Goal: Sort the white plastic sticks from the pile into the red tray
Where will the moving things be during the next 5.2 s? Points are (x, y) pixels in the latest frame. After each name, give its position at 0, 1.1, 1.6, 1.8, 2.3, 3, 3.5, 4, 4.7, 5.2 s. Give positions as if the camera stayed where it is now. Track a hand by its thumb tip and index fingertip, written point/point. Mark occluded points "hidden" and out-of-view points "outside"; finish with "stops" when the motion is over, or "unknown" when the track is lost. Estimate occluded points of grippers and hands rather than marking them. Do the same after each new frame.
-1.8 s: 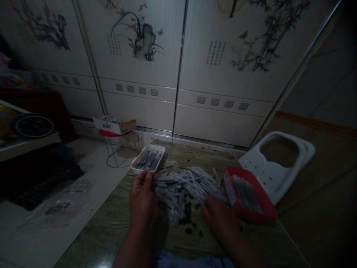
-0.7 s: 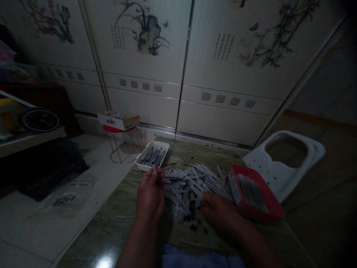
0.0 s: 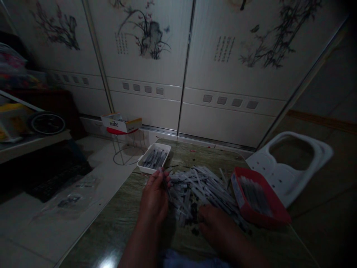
translucent white pen barrel: (173, 179) (217, 200) (218, 201) (218, 202) (217, 203) (216, 205) stops
left hand: (164, 173)/(163, 170) (217, 204)/(222, 203) (216, 206)/(222, 204) (215, 207)/(220, 204) (214, 208)/(220, 207) (214, 210)/(221, 209) (214, 211)/(221, 207) (214, 211)/(221, 209) stops
right hand: (206, 225)/(203, 226) (229, 199)/(228, 201) (226, 202)/(225, 203) (226, 204)/(224, 205) (224, 205)/(221, 206) (223, 202)/(225, 214) (222, 201)/(226, 214) (223, 202)/(226, 216) stops

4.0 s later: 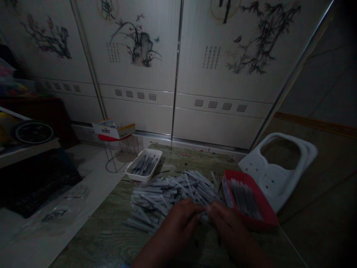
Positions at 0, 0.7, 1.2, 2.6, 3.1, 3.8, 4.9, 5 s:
translucent white pen barrel: (203, 212) (202, 213) (203, 212) (203, 210) (204, 202) (209, 199) stops
left hand: (200, 218)/(207, 215) (200, 218)/(207, 216) (200, 218)/(207, 217) (202, 219)/(203, 218) (169, 195)/(172, 191) (172, 218)/(177, 221) (179, 217)/(180, 220) (179, 220)/(182, 219)
right hand: (209, 208)/(213, 223) (207, 209)/(211, 222) (207, 209)/(212, 225) (206, 207)/(210, 221) (221, 198)/(220, 211) (227, 195)/(226, 209) stops

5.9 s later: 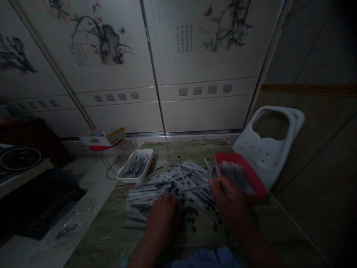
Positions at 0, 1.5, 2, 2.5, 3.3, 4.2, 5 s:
translucent white pen barrel: (195, 188) (189, 189) (176, 197) (176, 198) (176, 199) (218, 175) (225, 178)
left hand: (176, 212)/(178, 214) (171, 195)/(170, 193) (164, 189)/(164, 186) (165, 186)/(167, 183) (169, 188)/(168, 184) (155, 182)/(154, 178) (143, 183)/(143, 180)
right hand: (211, 179)/(214, 194) (210, 180)/(214, 195) (184, 205)/(182, 205) (181, 205)/(177, 203) (180, 206)/(175, 205) (219, 173)/(217, 176) (224, 169)/(224, 171)

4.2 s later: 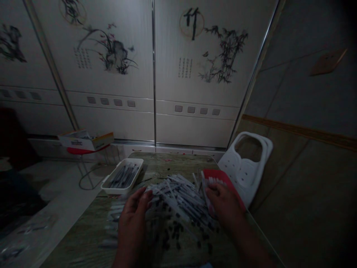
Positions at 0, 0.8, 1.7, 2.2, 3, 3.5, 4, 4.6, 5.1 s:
translucent white pen barrel: hidden hidden (166, 204) (159, 205) (119, 202) (124, 200) (126, 199) (132, 199) (148, 201)
thin dark pen refill: hidden hidden hidden hidden (158, 217) (170, 207) (173, 212) (172, 208) (172, 206)
left hand: (148, 193)/(146, 189) (135, 194)/(134, 191) (130, 196)/(128, 194) (152, 197)/(152, 200) (129, 194)/(129, 198) (131, 196)/(131, 197) (132, 196)/(132, 197) (136, 196)/(134, 199) (144, 197)/(142, 201)
right hand: (207, 189)/(205, 191) (211, 185)/(211, 187) (171, 216)/(169, 217) (168, 214)/(167, 216) (159, 234)/(160, 239) (185, 212)/(189, 224) (189, 215)/(193, 228) (188, 211)/(193, 222) (184, 207)/(186, 214)

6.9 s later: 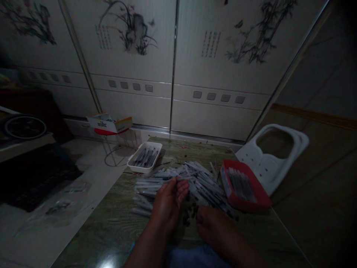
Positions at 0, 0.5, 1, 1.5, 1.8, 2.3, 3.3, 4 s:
translucent white pen barrel: (176, 180) (180, 181) (187, 185) (189, 185) (190, 186) (192, 186) (195, 188) (195, 189)
left hand: (177, 179)/(178, 179) (179, 180)/(180, 180) (184, 182)/(185, 184) (185, 182)/(185, 184) (185, 182)/(187, 185) (187, 183)/(187, 185) stops
right hand: (205, 227)/(202, 226) (205, 191)/(205, 191) (206, 188)/(206, 190) stops

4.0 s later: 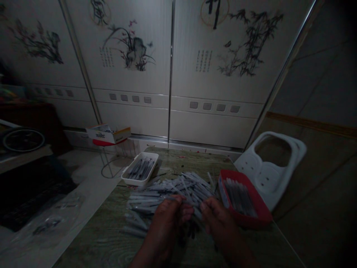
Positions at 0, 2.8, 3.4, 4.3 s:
translucent white pen barrel: (189, 204) (195, 194) (206, 193) (209, 192)
left hand: (182, 198)/(183, 199) (173, 198)/(173, 194) (176, 213)/(181, 206) (185, 208)/(188, 210)
right hand: (203, 203)/(204, 217) (220, 198)/(217, 205) (223, 196)/(220, 205) (225, 193)/(222, 204)

